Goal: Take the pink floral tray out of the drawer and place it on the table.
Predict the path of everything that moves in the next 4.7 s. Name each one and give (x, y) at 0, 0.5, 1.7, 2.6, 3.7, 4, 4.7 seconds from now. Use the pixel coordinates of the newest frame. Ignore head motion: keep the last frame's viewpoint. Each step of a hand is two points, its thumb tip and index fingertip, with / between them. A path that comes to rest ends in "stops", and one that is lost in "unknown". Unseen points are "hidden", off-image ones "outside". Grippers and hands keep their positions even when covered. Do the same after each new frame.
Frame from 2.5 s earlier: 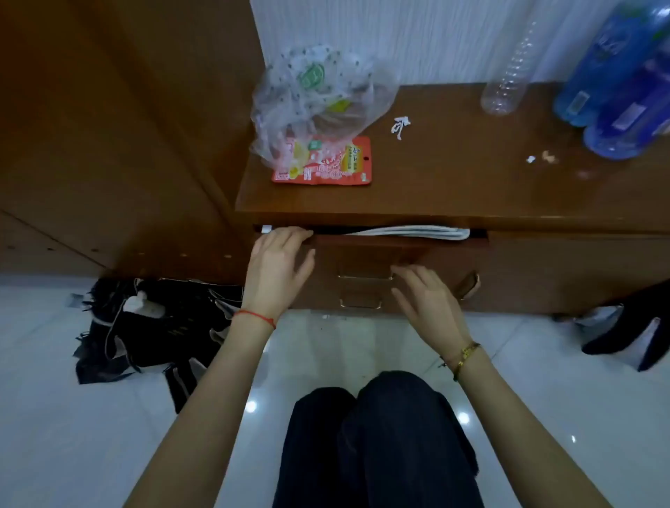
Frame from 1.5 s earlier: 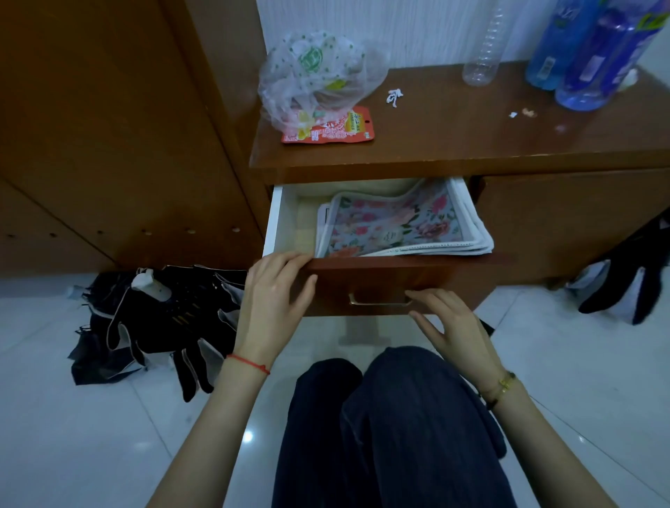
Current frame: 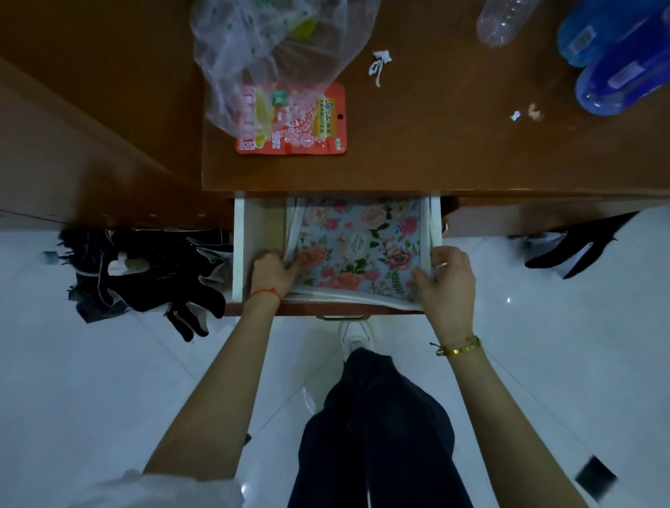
pink floral tray: (358, 247) (366, 261) (394, 296) outside outside outside outside
left hand: (299, 261)/(289, 262) (299, 285)/(289, 283) unknown
right hand: (417, 270)/(432, 254) (436, 281)/(447, 265) unknown

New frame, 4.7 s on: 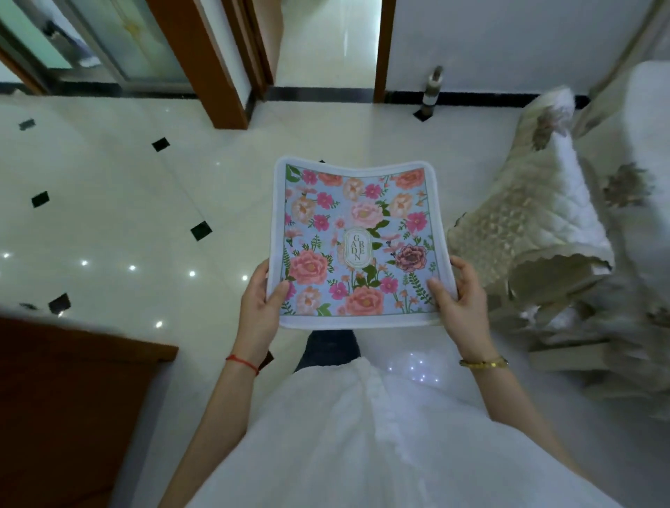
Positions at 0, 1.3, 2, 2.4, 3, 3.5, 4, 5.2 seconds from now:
pink floral tray: (358, 244) outside outside outside outside outside outside outside
left hand: (288, 280)/(285, 258) outside outside outside outside outside outside outside
right hand: (430, 280)/(443, 262) (575, 35)/(591, 36) (667, 51)/outside outside outside outside outside outside

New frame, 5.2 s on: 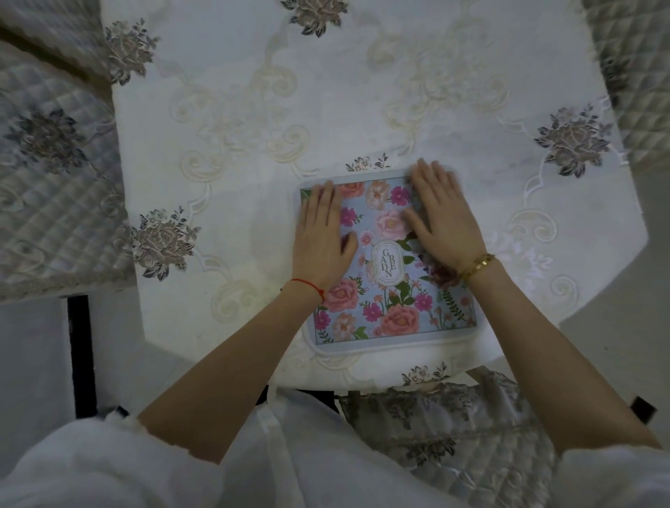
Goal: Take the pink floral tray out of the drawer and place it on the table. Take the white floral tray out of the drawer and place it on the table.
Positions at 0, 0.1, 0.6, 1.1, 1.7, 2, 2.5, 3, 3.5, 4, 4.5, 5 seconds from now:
pink floral tray: (386, 261) (386, 258) (384, 251) (387, 247) (389, 245) (386, 246) (386, 244) (387, 248) (386, 247) (385, 247) (379, 245) (379, 245)
left hand: (353, 229)/(332, 190) (367, 236)/(352, 198) (334, 262)/(309, 224) (343, 318)/(324, 276) (354, 342)/(334, 296) (334, 348)/(311, 306) (331, 263)/(313, 228) (340, 218)/(314, 183) (346, 290)/(326, 255) (331, 345)/(304, 303) (299, 415)/(296, 388) outside
right hand: (406, 206)/(416, 167) (384, 222)/(387, 184) (432, 256)/(446, 218) (427, 313)/(441, 274) (393, 344)/(414, 305) (441, 348)/(459, 308) (425, 251)/(438, 213) (398, 211)/(405, 172) (410, 282)/(424, 241) (446, 336)/(466, 291) (476, 410)/(488, 379) outside

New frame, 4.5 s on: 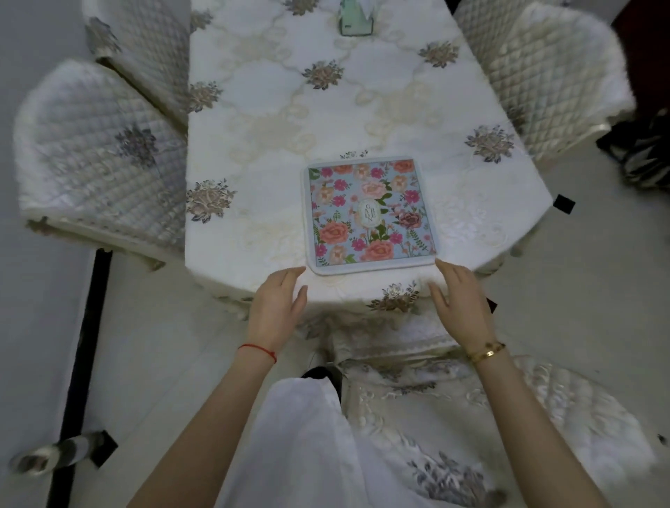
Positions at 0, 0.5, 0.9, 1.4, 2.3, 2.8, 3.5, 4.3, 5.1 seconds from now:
left hand: (302, 287)/(301, 270) (296, 356)/(298, 336) (318, 454)/(325, 433) outside outside outside outside outside outside
right hand: (433, 284)/(440, 263) (464, 393)/(470, 371) outside outside outside outside outside outside outside

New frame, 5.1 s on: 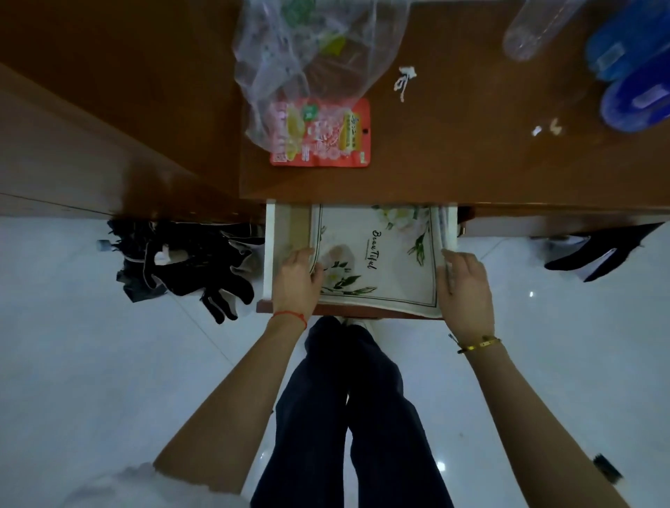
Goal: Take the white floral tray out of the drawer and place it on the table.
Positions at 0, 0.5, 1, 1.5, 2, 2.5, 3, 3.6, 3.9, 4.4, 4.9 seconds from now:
white floral tray: (375, 255) (375, 255) (376, 266) (377, 302) (530, 365) hidden hidden hidden hidden hidden hidden
left hand: (317, 265)/(312, 252) (321, 275)/(305, 274) (311, 291)/(305, 269) (295, 340)/(289, 308) (267, 488)/(283, 377) unknown
right hand: (443, 269)/(445, 253) (435, 273)/(446, 253) (452, 294)/(454, 275) (481, 354)/(479, 328) outside unknown

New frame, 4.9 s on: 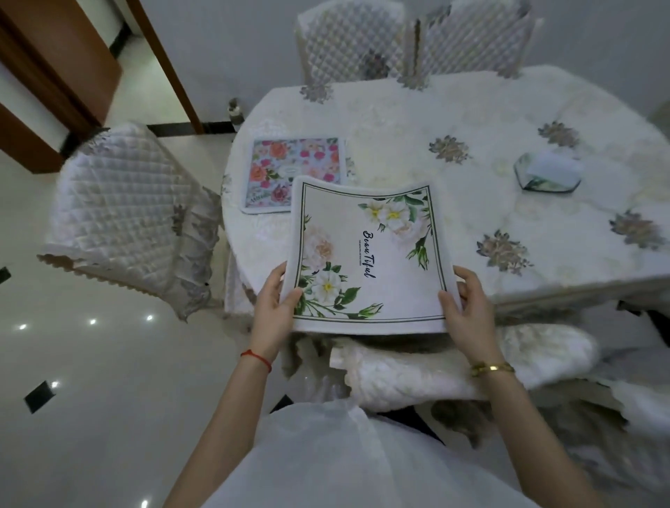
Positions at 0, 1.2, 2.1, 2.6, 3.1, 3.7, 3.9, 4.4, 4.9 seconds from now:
white floral tray: (368, 257) (441, 230) (439, 229) (433, 234) (435, 232) (434, 233) (437, 229) stops
left hand: (299, 289)/(293, 263) (397, 265)/(381, 243) (400, 216)/(395, 200) (408, 204)/(398, 187) (403, 203)/(385, 185) (394, 219)/(377, 200) (411, 233)/(399, 213) (408, 258)/(390, 238) (419, 280)/(401, 254)
right hand: (441, 291)/(448, 269) (496, 255)/(503, 238) (459, 217)/(461, 202) (420, 206)/(418, 188) (451, 203)/(456, 184) (473, 217)/(475, 198) (467, 230)/(469, 208) (483, 251)/(485, 229) (471, 275)/(473, 247)

